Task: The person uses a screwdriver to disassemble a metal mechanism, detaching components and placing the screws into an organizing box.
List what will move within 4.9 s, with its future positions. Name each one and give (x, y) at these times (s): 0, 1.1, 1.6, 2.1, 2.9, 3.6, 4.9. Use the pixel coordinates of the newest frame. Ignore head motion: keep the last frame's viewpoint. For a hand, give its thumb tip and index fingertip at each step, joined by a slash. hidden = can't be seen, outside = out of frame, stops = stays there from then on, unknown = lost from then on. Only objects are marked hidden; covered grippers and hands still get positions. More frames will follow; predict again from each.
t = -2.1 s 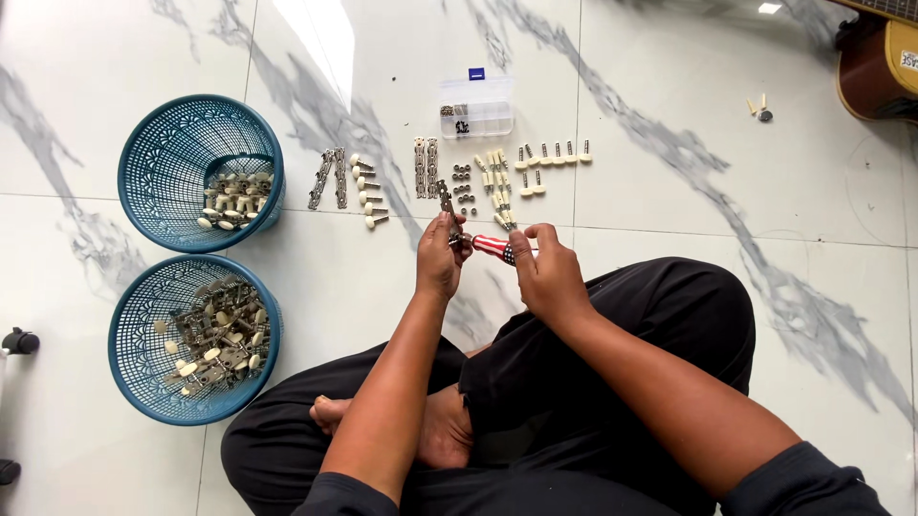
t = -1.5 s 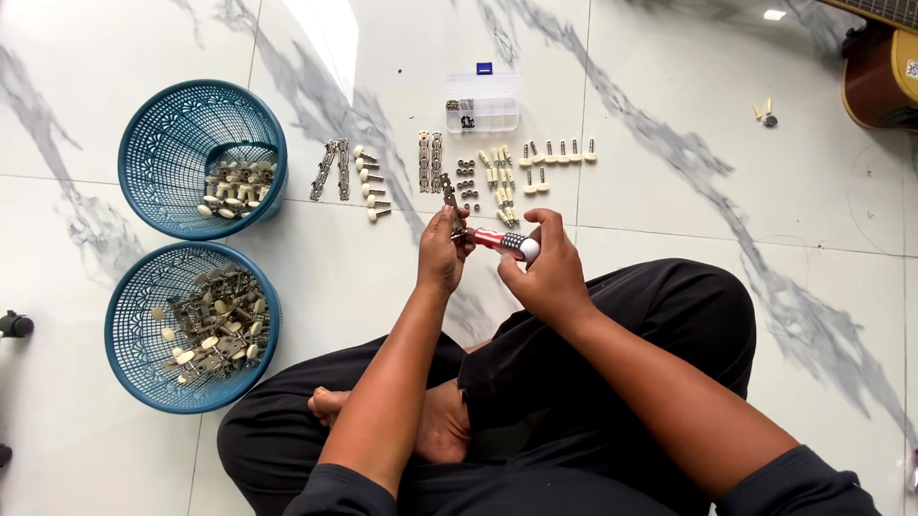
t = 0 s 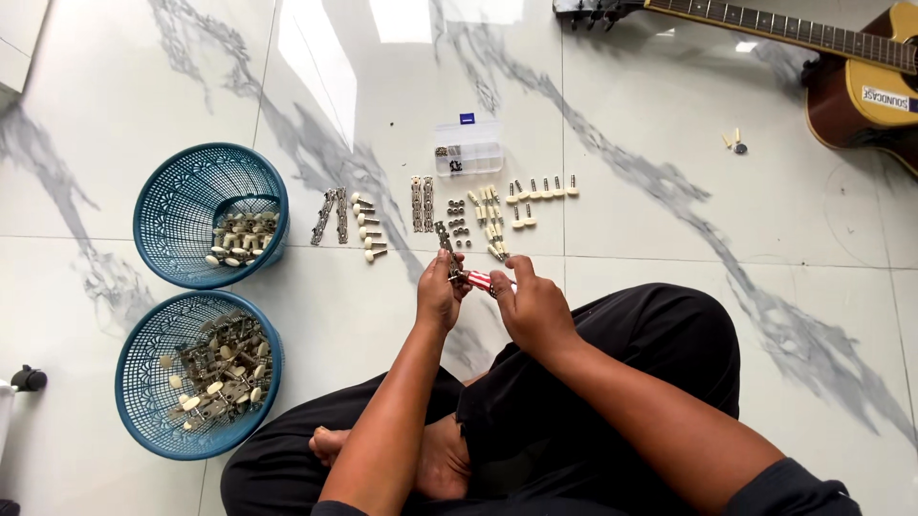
metal tuner mounting plate: (449, 252) (454, 254) (455, 252) (452, 249) (450, 250) (447, 248) (424, 238)
left hand: (442, 249)/(461, 257) (447, 249)/(465, 258) (449, 247)/(467, 257) (447, 247)/(465, 256) (444, 249)/(462, 257) (442, 247)/(461, 255) (420, 244)/(439, 243)
right hand: (496, 273)/(507, 267) (492, 290)/(505, 261) (496, 295)/(501, 253) (501, 292)/(506, 249) (494, 287)/(513, 242) (492, 269)/(516, 242) (494, 299)/(500, 286)

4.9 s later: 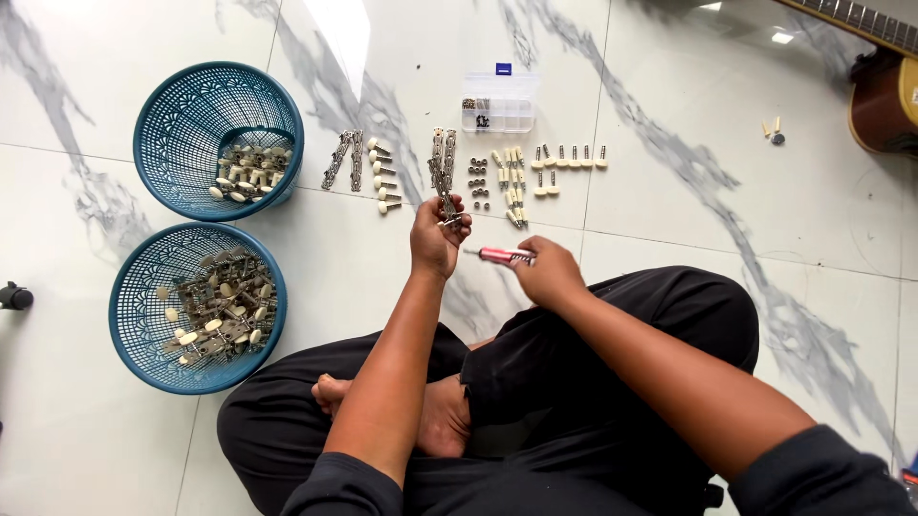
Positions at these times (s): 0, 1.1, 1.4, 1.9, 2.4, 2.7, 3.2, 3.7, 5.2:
red and white screwdriver: (502, 257) (485, 274) stops
metal tuner mounting plate: (443, 192) (470, 219) (472, 216) (472, 215) (468, 208) (463, 206) (456, 211) (456, 215) (477, 221)
left hand: (438, 198)/(458, 199) (460, 219)/(473, 217) (463, 222)/(474, 219) (465, 219)/(477, 216) (460, 218)/(470, 214) (459, 218)/(467, 214) (449, 214)/(460, 209) (450, 216)/(463, 210) (469, 235)/(483, 231)
right hand: (511, 264)/(517, 251) (476, 229)/(472, 234) (477, 233)/(476, 239) (478, 233)/(478, 240) (477, 237)/(477, 237) (476, 234)/(476, 236) (469, 232)/(470, 230) (492, 142)/(491, 141) (476, 245)/(485, 252)

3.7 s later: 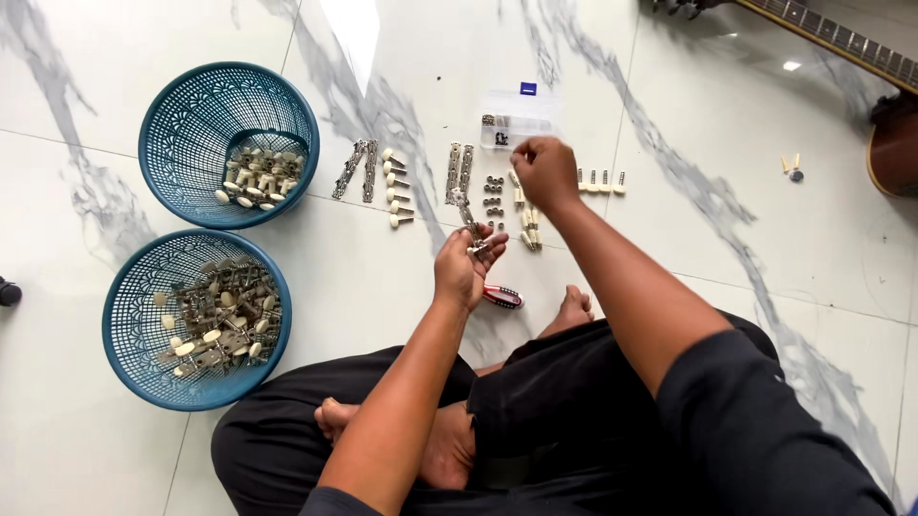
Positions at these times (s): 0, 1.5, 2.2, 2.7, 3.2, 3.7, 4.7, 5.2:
metal tuner mounting plate: (472, 232) (494, 240) (490, 244) (433, 221) (439, 217) (432, 223) (433, 228) (479, 239)
small metal gear: hidden (495, 263) (510, 247) hidden hidden hidden hidden hidden
left hand: (465, 233)/(480, 227) (484, 254)/(499, 251) (484, 249)/(498, 249) (434, 234)/(445, 227) (439, 233)/(450, 226) (429, 228)/(446, 229) (424, 219)/(443, 224) (468, 224)/(492, 240)
right hand: (514, 160)/(514, 159) (492, 266)/(500, 274) (507, 248)/(510, 250) (482, 221)/(484, 217) (482, 216)/(483, 214) (525, 210)/(519, 207) (511, 178)/(505, 171) (501, 245)/(489, 255)

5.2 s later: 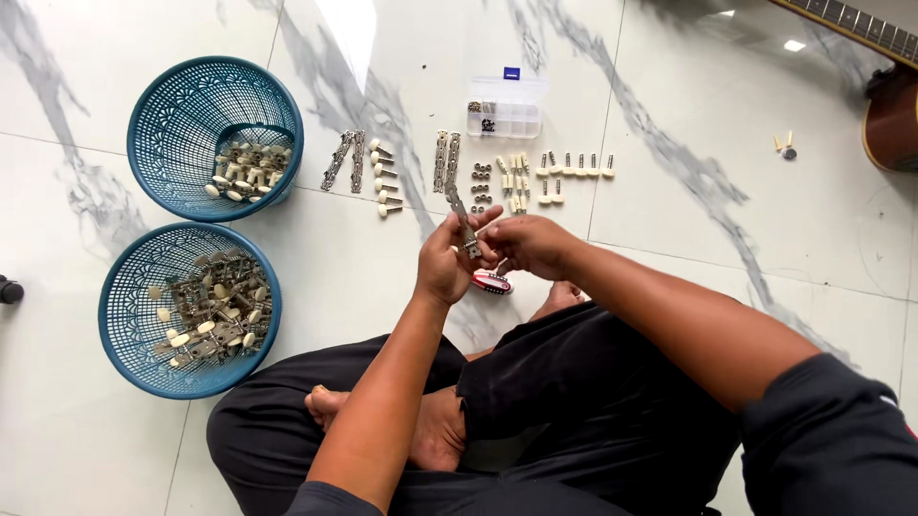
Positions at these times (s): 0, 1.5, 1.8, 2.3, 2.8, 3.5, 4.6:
metal tuner mounting plate: (463, 225) (442, 211) (426, 206) (430, 206) (432, 206) (442, 206) (450, 204)
cream tuner string post: (501, 267) (579, 172) (550, 175) (545, 222) (540, 222) (530, 219) hidden
left hand: (452, 211)/(476, 226) (439, 212)/(458, 224) (423, 212)/(443, 215) (432, 211)/(448, 216) (431, 211)/(448, 214) (441, 214)/(460, 215) (458, 210)/(469, 211)
right hand: (487, 231)/(476, 242) (592, 178)/(593, 174) (564, 186)/(564, 180) (550, 217)/(545, 218) (542, 231)/(548, 236) (535, 215)/(538, 220) (466, 246)/(476, 212)

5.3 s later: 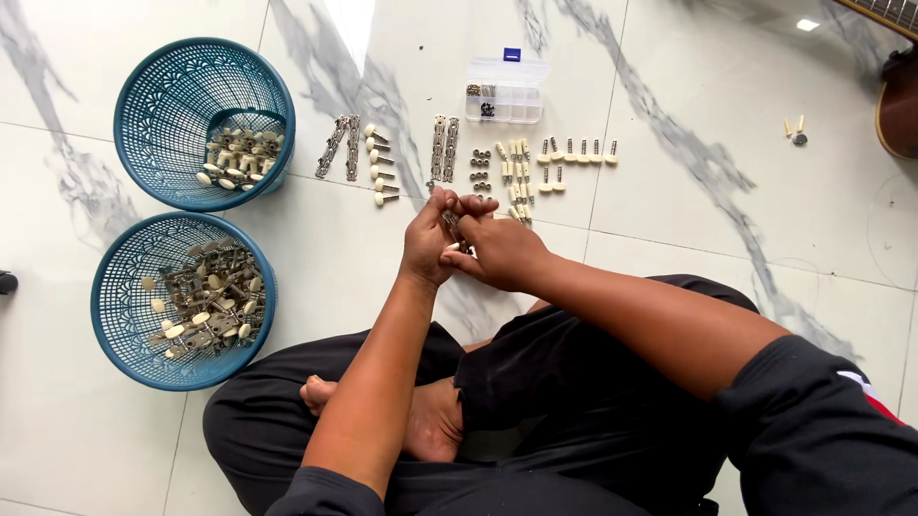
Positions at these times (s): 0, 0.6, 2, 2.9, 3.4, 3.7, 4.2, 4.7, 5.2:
metal tuner mounting plate: (449, 218) (439, 224) (449, 223) (454, 218) (460, 216) (454, 215) (433, 206) (437, 212) (446, 212)
tuning key with cream knob: (456, 248) (516, 139) (574, 185) stops
left hand: (434, 190)/(447, 209) (410, 190)/(427, 205) (434, 203)/(450, 204) (447, 212)/(452, 197) (445, 213)/(463, 196) (453, 212)/(451, 194) (428, 209)/(432, 211) (427, 211)/(431, 212) (453, 217)/(429, 214)
right hand: (443, 257)/(470, 242) (536, 146)/(521, 143) (577, 174)/(581, 173) (597, 142)/(595, 151) (588, 141)/(583, 151) (586, 132)/(583, 146) (570, 123)/(580, 140) (552, 140)/(564, 155) (553, 138)/(564, 154)

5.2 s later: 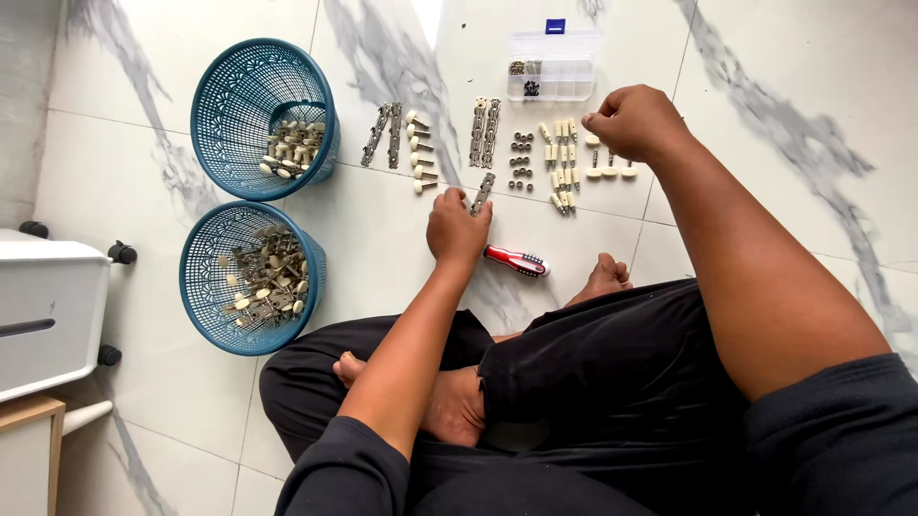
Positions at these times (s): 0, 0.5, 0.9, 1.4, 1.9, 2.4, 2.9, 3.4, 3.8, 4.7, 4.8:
metal tuner mounting plate: (480, 198) (473, 194) (470, 191) (459, 202) (459, 202) (459, 202) (459, 202) (459, 202) (459, 202) hidden hidden
tuner assembly with cream knobs: hidden hidden hidden hidden hidden hidden (283, 124) (276, 120) (279, 144) (461, 240) (464, 240)
left hand: (487, 203)/(464, 200) (474, 208)/(464, 217) (464, 192)/(442, 194) (332, 278)/(286, 218) (248, 191)/(226, 164) (290, 149)/(289, 135) (270, 137)/(279, 124) (257, 120)/(265, 120) (243, 138)/(251, 133) (454, 246)/(453, 216) (458, 252)/(455, 219)
right hand: (588, 120)/(602, 137) (590, 118)/(602, 134) (593, 114)/(605, 131) (603, 108)/(617, 129) (548, 100)/(553, 114) (524, 190)/(531, 196) (527, 196)/(531, 198) (524, 191)/(532, 193) (531, 226)/(538, 218) (466, 286)/(471, 298) (472, 283)/(474, 294)

